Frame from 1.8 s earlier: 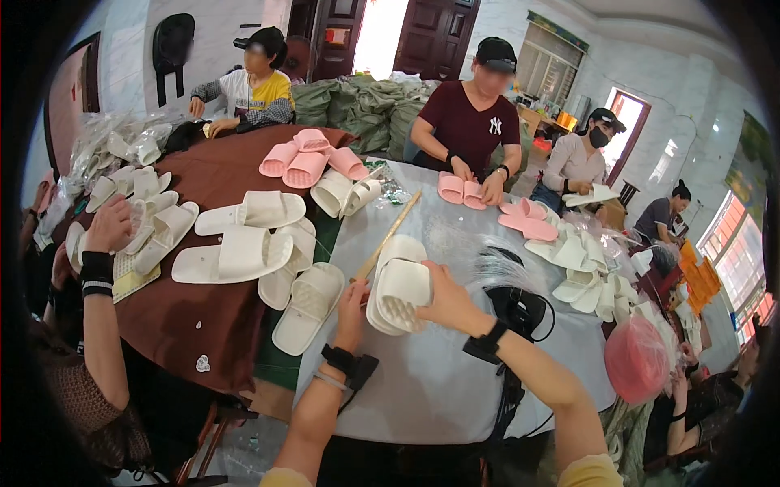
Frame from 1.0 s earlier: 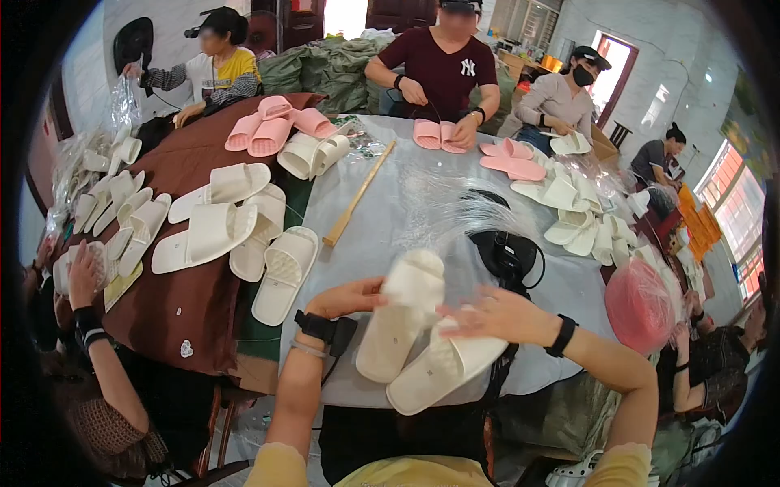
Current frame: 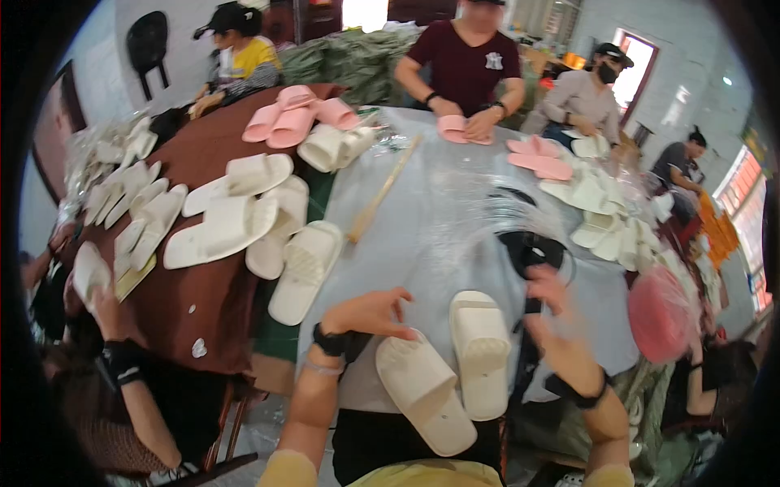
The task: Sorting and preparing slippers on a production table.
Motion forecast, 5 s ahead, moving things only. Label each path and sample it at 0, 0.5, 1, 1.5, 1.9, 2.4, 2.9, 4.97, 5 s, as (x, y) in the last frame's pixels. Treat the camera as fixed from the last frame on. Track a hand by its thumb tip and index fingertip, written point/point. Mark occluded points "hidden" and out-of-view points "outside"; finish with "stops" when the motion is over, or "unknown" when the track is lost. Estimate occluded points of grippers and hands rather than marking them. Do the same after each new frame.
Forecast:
cream slide slipper: (424, 390) (446, 396) (432, 395) (437, 383) (423, 374) (421, 372) (401, 336) (416, 336) (417, 336)
left hand: (411, 347)/(410, 310) (437, 368)/(444, 331) (406, 378)/(379, 352) (453, 427)/(418, 395) (422, 419)/(404, 388) (410, 445)/(407, 412) (423, 418)/(442, 384) (441, 402)/(470, 379) (442, 401)/(471, 379)
right hand: (543, 327)/(542, 299) (552, 385)/(571, 358) (538, 392)/(551, 358) (490, 391)/(488, 352) (468, 423)/(471, 386) (551, 415)/(555, 401) (519, 430)/(519, 423) (492, 364)/(498, 324) (492, 363)/(498, 324)

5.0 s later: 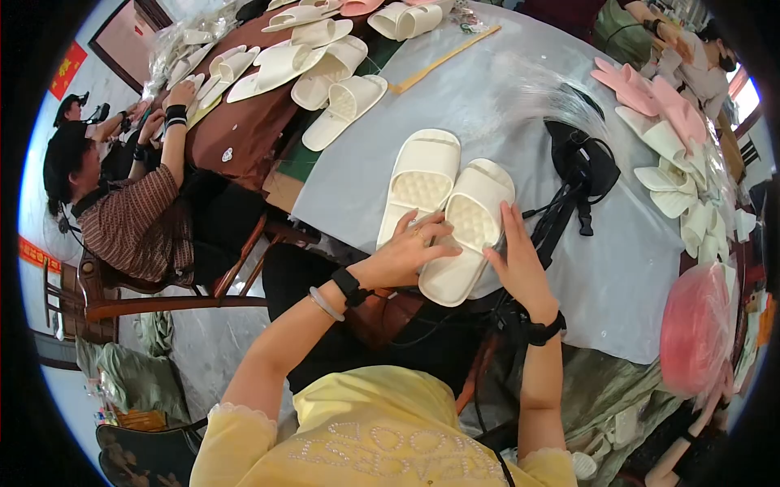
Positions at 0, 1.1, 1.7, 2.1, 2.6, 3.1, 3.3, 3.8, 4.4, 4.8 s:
thin clear plastic tie: hidden hidden hidden hidden hidden hidden (493, 150) (423, 310) (389, 297) (442, 224)
left hand: (424, 272)/(458, 255) (311, 335)/(301, 338) (306, 361)/(299, 367) (324, 339)/(315, 339) (436, 292)/(447, 239) (426, 309)/(447, 262) (423, 307)/(446, 264) (400, 268)/(431, 274) (329, 215)/(349, 217) (366, 199)/(381, 208)

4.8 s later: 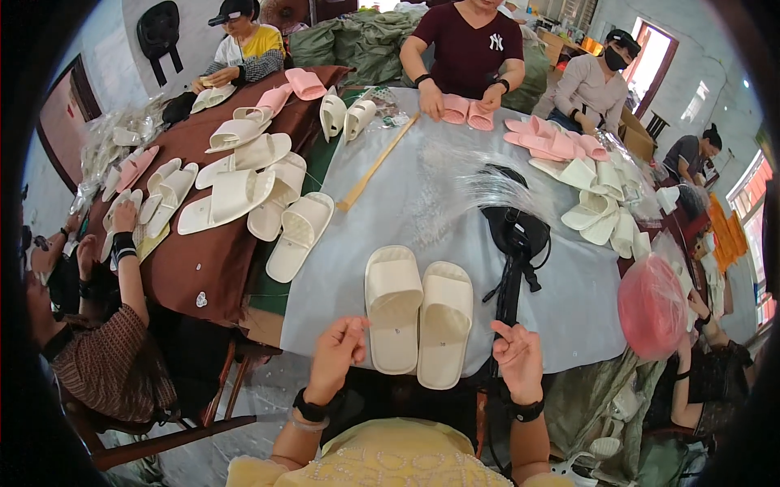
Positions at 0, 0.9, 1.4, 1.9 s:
cream slide slipper: (392, 308) (391, 307) (385, 331) (383, 325)
thin clear plastic tie: (427, 329) (391, 324) (396, 324) (400, 290)
left hand: (354, 325)/(368, 328) (383, 325)/(379, 329) (387, 330)/(391, 336) (389, 324)/(394, 329)
right hand: (522, 327)/(515, 342) (408, 267)/(405, 264) (426, 278)/(420, 283) (405, 286)/(406, 286)

